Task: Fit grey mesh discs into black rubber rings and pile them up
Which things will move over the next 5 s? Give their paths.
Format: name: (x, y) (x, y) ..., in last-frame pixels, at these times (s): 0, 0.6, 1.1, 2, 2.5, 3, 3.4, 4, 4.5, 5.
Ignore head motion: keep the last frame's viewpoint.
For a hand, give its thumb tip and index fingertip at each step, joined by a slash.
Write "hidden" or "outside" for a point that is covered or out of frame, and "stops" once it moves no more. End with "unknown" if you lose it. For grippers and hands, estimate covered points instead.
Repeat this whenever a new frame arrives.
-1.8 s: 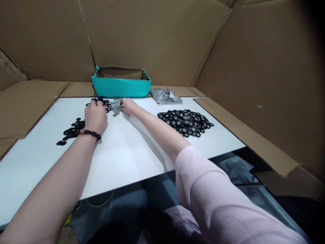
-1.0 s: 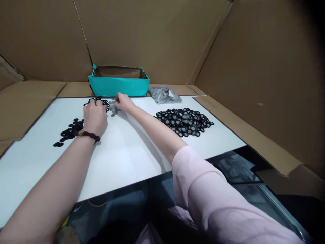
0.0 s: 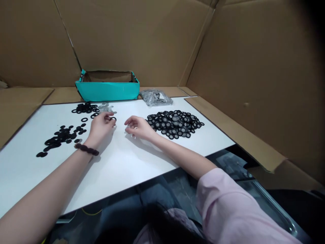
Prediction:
black rubber ring: (113, 120) (130, 130) (133, 133) (135, 132) (133, 131) (135, 134) (135, 130) (138, 128) stops
grey mesh disc: (126, 127) (134, 132) (133, 135) (134, 134) (133, 131) (135, 134) (135, 132) (138, 130) stops
left hand: (115, 120)/(115, 116) (131, 130)/(132, 129) (134, 135)/(133, 135) (135, 133)/(133, 136) (133, 130)/(136, 129) (134, 132)/(135, 133) (133, 130)/(133, 134) (139, 127)/(137, 131) stops
right hand: (127, 129)/(125, 126) (134, 134)/(135, 130) (132, 137)/(135, 136) (133, 133)/(136, 134) (132, 133)/(135, 134) (133, 135)/(135, 136) (137, 132)/(137, 133) stops

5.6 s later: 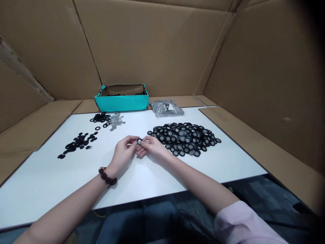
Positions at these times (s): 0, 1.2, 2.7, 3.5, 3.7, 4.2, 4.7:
black rubber ring: (140, 142) (139, 143) (141, 144) (141, 144) (140, 144) (139, 138) (143, 135)
left hand: (138, 141)/(139, 139) (139, 142)/(140, 142) (141, 145)/(140, 146) (140, 144)/(140, 146) (138, 144)/(138, 146) (139, 140)/(138, 141) (143, 138)/(143, 141)
right hand: (136, 141)/(141, 143) (139, 144)/(141, 144) (140, 147)/(143, 148) (139, 146)/(142, 147) (141, 146)/(142, 148) (142, 142)/(139, 139) (145, 137)/(140, 137)

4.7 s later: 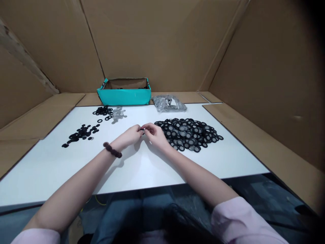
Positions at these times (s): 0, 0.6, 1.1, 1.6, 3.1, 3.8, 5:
black rubber ring: (143, 129) (167, 121) hidden hidden hidden hidden hidden
grey mesh disc: (143, 129) (167, 121) hidden hidden hidden hidden hidden
black rubber ring: (107, 119) hidden hidden hidden (137, 130) (138, 130) (140, 130)
left hand: (143, 132)/(143, 134) (106, 120)/(106, 116) (104, 113)/(101, 110) (97, 111)/(96, 109) (138, 131)/(138, 129) (139, 130)/(138, 132) (141, 130)/(140, 129)
right hand: (145, 131)/(141, 130) (169, 121)/(164, 120) (139, 129)/(136, 129) (116, 121)/(116, 120) (134, 134)/(138, 133) (138, 132)/(140, 133) (142, 130)/(141, 132)

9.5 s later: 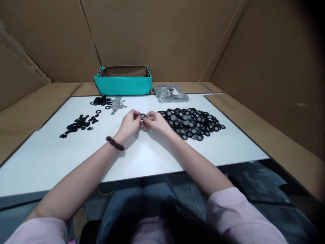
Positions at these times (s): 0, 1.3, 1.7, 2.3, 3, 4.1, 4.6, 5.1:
right hand: (142, 119)/(145, 119) (142, 117)/(145, 118) (143, 118)/(143, 120) (142, 118)/(144, 117) (144, 118)/(144, 120) (144, 117)/(143, 116) (143, 118)/(140, 114) (146, 117)/(140, 118)

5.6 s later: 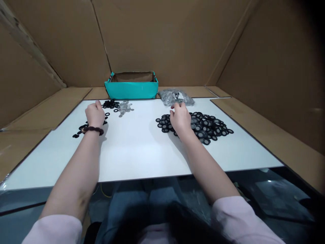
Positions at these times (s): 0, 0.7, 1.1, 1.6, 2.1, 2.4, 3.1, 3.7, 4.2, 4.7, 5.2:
black rubber ring: (107, 115) (108, 115) hidden hidden hidden (119, 108) (140, 119) (142, 122) (141, 121) (142, 123) (142, 120)
grey mesh disc: hidden hidden hidden hidden (128, 108) (130, 111) (141, 119) (142, 123) (141, 122) (142, 123) (142, 120)
left hand: (99, 102)/(104, 111) (108, 115)/(107, 115) (109, 107)/(109, 103) (104, 107)/(103, 103) (107, 107)/(107, 103) (118, 108)/(122, 106) (139, 120)/(142, 119) (140, 122)/(139, 122) (141, 120)/(139, 122) (143, 122)/(142, 123) (145, 120)/(143, 119)
right hand: (173, 112)/(171, 110) (159, 116)/(156, 117) (145, 124)/(142, 123) (121, 115)/(123, 114) (128, 110)/(127, 109) (132, 113)/(131, 112) (137, 122)/(140, 123) (139, 124)/(141, 125) (141, 122)/(142, 122) (142, 123)/(143, 126) (144, 120)/(143, 122)

